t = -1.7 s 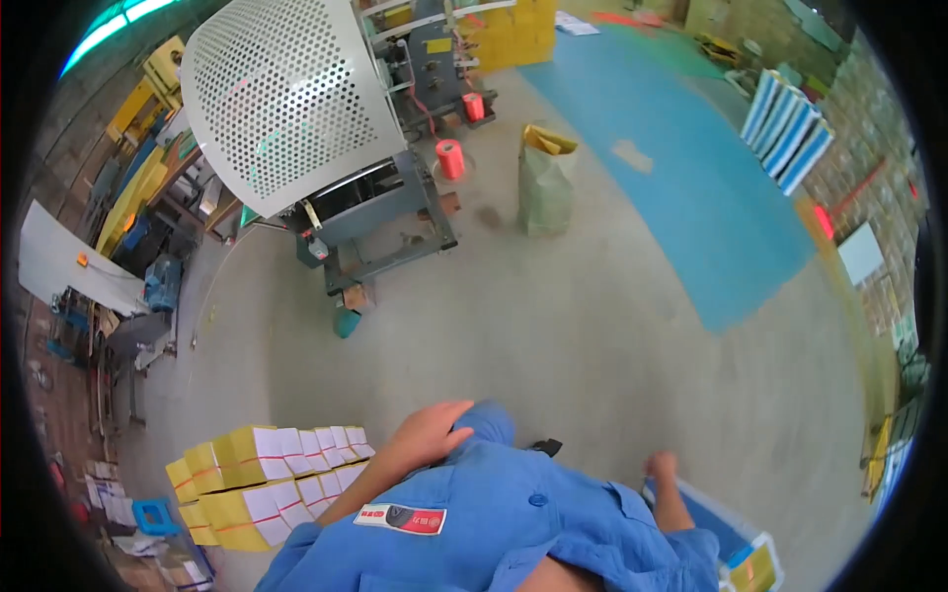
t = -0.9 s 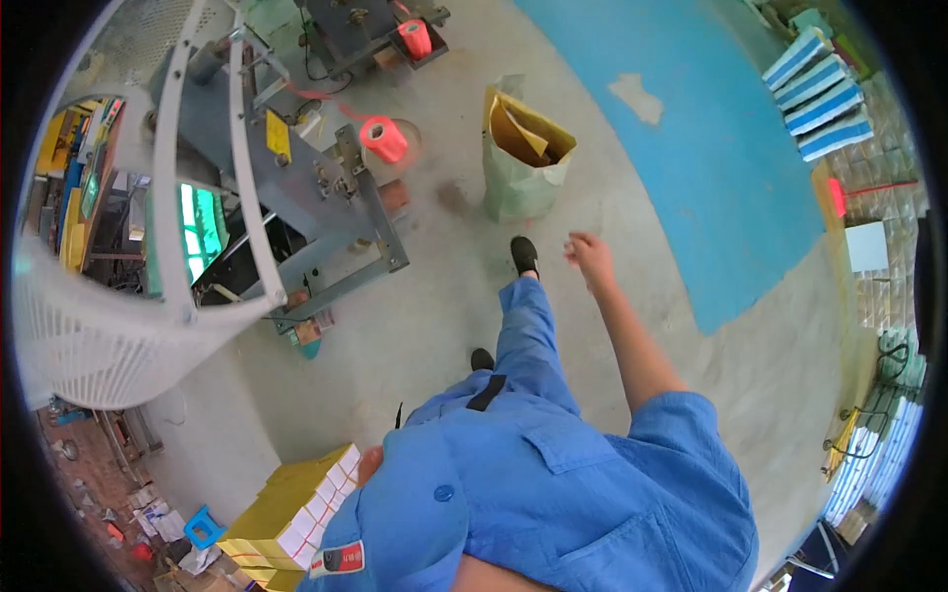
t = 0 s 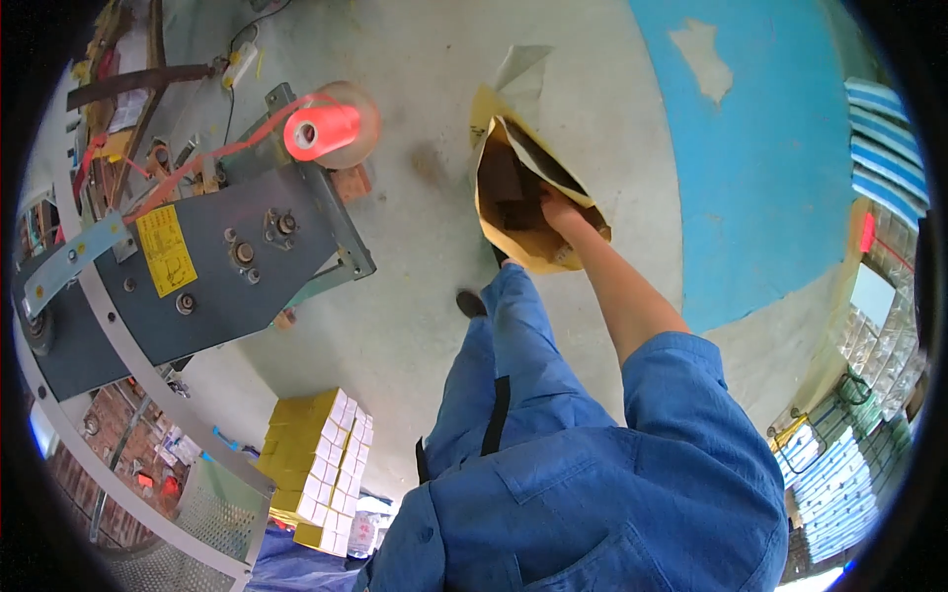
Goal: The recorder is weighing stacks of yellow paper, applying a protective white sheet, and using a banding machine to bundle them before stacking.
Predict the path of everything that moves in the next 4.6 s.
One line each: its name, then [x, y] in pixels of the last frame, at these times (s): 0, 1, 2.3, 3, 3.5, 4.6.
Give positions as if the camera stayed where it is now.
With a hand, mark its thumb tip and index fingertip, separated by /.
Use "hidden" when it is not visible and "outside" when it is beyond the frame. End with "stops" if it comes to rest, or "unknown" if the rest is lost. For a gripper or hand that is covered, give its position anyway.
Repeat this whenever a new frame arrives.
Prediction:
stack of white paper sheets: hidden hidden hidden [498, 217] [467, 412] [366, 529]
left hand: [410, 486]/[404, 477] [456, 340]/[432, 321] [437, 337]/[419, 317] [455, 345]/[435, 329] [387, 436]/[433, 369] [362, 531]/[362, 511]
right hand: [517, 208]/[513, 194] [516, 196]/[517, 187] [504, 220]/[506, 216] [520, 220]/[522, 221] [511, 452]/[527, 412] [357, 541]/[334, 526]

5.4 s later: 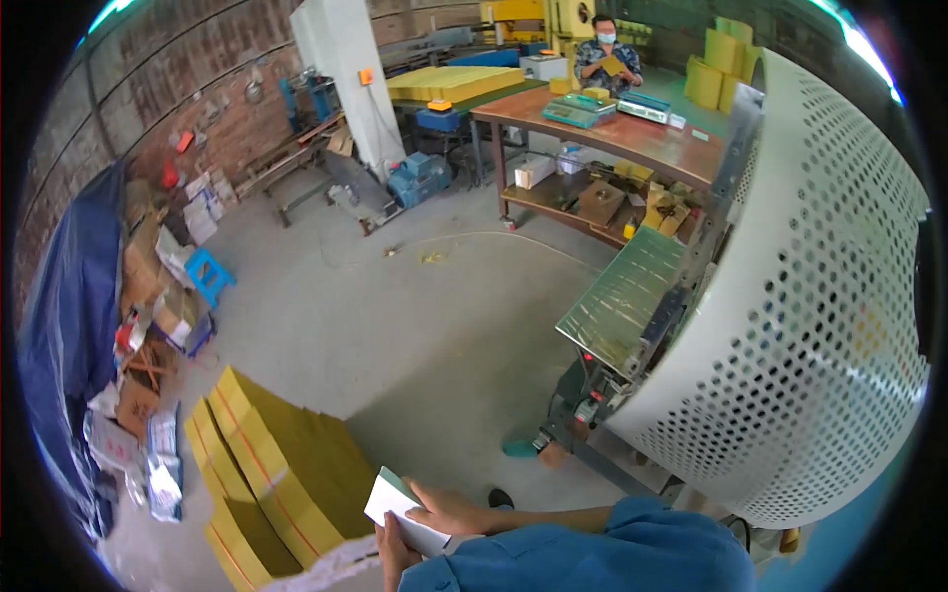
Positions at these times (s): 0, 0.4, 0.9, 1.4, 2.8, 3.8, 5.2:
stack of white paper sheets: [403, 512] [368, 404] [427, 288] [486, 220] [627, 122] [619, 132] [620, 132]
left hand: [385, 516]/[386, 504] [351, 415]/[368, 411] [418, 284]/[423, 288] [480, 218]/[481, 225] [596, 140]/[599, 150] [528, 169]/[528, 174] [614, 134]/[621, 130]
right hand: [409, 511]/[404, 480] [370, 403]/[372, 377] [428, 289]/[451, 282] [487, 222]/[507, 219] [627, 135]/[637, 128] [623, 134]/[628, 140] [619, 150]/[620, 145]

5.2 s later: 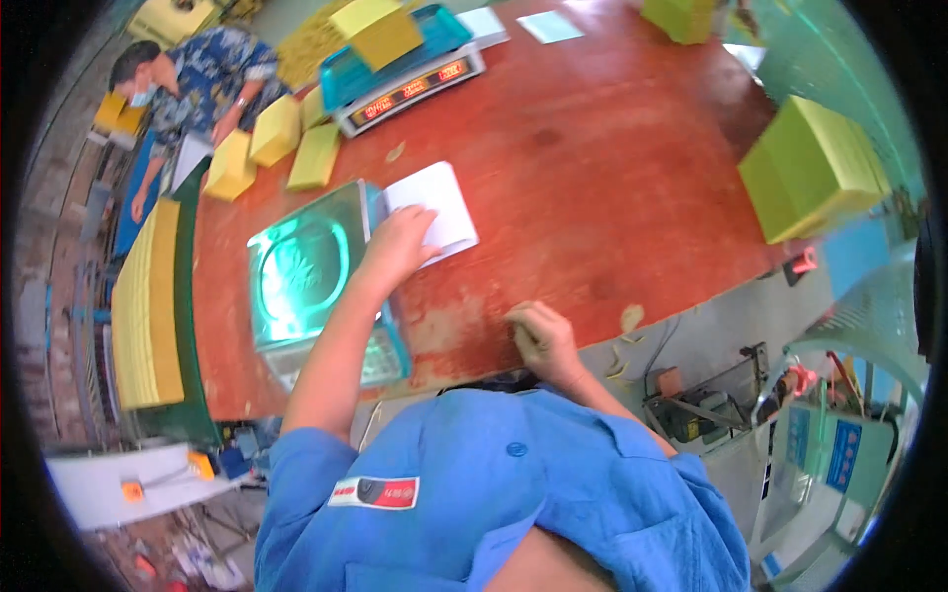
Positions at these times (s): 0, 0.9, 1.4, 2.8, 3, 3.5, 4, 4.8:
white paper sheet: hidden hidden [481, 263] [452, 338] [468, 333] [501, 332] [543, 299] [630, 280]
white paper sheet: hidden hidden hidden [420, 229] [421, 202] [505, 291] [594, 243] [637, 339]
left hand: [433, 248]/[432, 216] [431, 242]/[427, 236] [484, 318]/[480, 309] [425, 355]/[420, 357] [434, 349]/[429, 346] [455, 323]/[454, 325] [499, 286]/[507, 286] [608, 254]/[598, 256]
right hand: [520, 329]/[511, 320] [513, 328]/[505, 318] [510, 281]/[497, 275] [442, 215]/[443, 214] [460, 199]/[460, 197] [535, 279]/[539, 260] [605, 280]/[601, 261] [654, 341]/[649, 322]

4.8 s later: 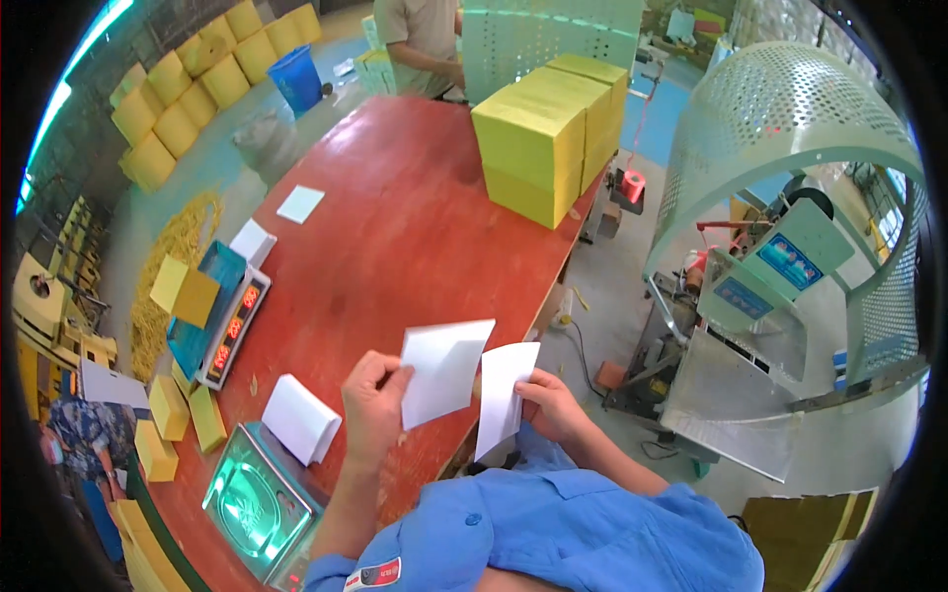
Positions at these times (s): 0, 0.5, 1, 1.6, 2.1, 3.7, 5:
white paper sheet: [443, 370] [505, 109] [507, 121] [508, 121] [529, 129] hidden hidden
white paper sheet: [504, 395] [567, 315] [550, 329] [556, 313] [557, 228] [559, 279] [555, 251]
stack of yellow paper: [527, 157] [527, 157] [527, 157] [527, 157] [530, 164] [477, 304] [492, 311]
left hand: [407, 368]/[402, 375] [485, 110]/[470, 100] [494, 123]/[452, 103] [472, 106]/[436, 93] [512, 106]/[491, 104] [395, 305]/[397, 289] [420, 329]/[424, 321]
right hand: [517, 386]/[504, 376] [581, 307]/[570, 299] [565, 318]/[552, 315] [573, 300]/[560, 296] [577, 218]/[572, 210] [566, 278]/[546, 274] [551, 281]/[542, 269]

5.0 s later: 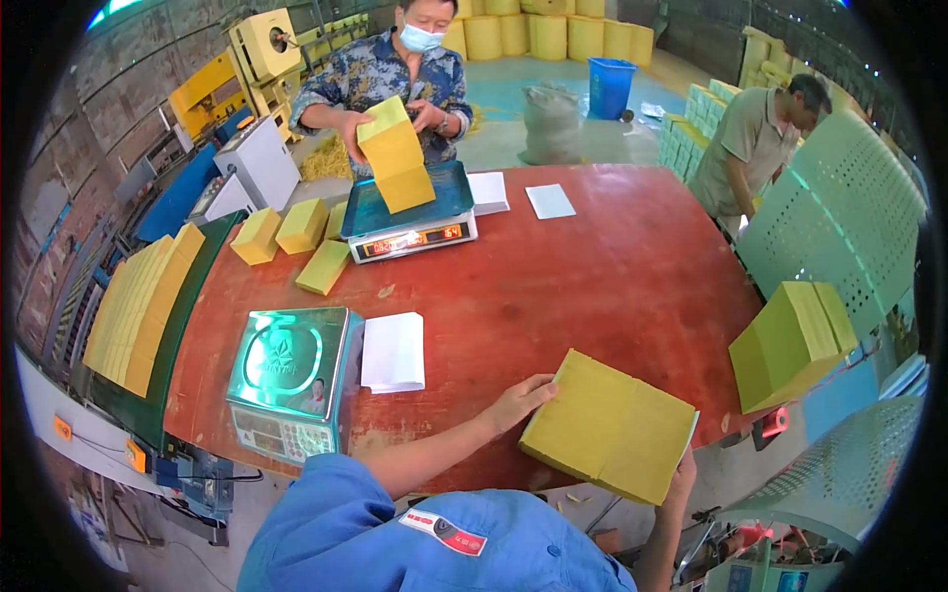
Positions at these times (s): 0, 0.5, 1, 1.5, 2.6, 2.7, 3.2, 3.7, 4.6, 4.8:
stack of yellow paper: [610, 425] [604, 412] [600, 415] [609, 450] outside outside outside outside stops
left hand: [556, 385]/[563, 380] [529, 358]/[543, 366] [526, 360]/[539, 371] [556, 390]/[567, 401] outside outside outside outside outside outside
right hand: [667, 448]/[671, 432] [688, 441]/[681, 424] [672, 445]/[670, 424] [671, 486]/[668, 464] outside outside outside unknown

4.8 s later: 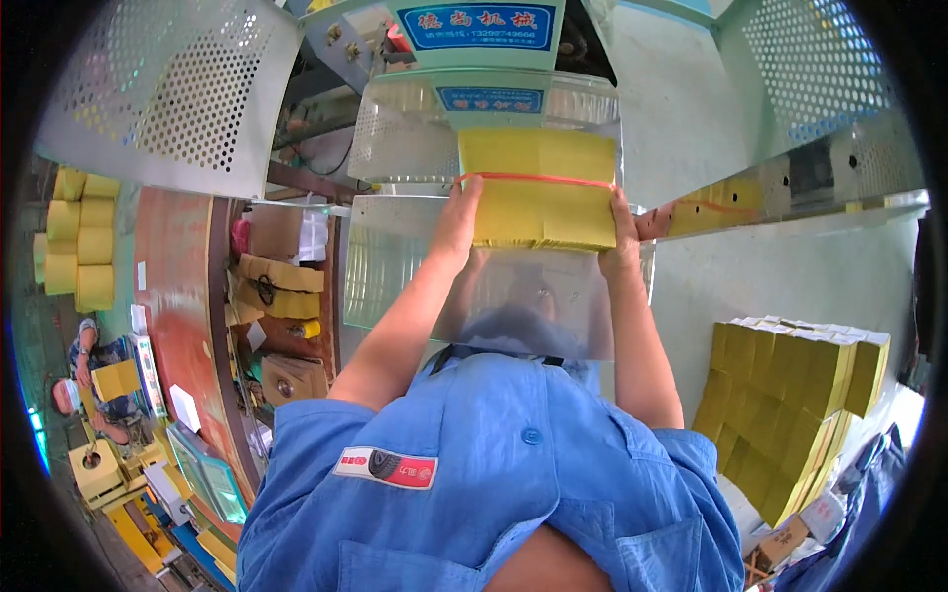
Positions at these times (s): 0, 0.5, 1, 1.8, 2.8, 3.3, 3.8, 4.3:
stack of yellow paper: [536, 188] [550, 187] [509, 225] [503, 268] [510, 314] [660, 427] [806, 500] [850, 449]
left hand: [475, 179]/[475, 173] [488, 171]/[505, 170] [440, 220]/[451, 215] [428, 261]/[425, 261] [450, 277]/[469, 279] [689, 388]/[683, 386] [826, 465]/[819, 458] [860, 425]/[856, 415]
right hand: [620, 192]/[602, 178] [622, 196]/[605, 186] [592, 221]/[577, 203] [591, 269]/[584, 276] [586, 318]/[582, 307] [675, 437]/[674, 426] [783, 520]/[786, 507] [831, 475]/[831, 465]

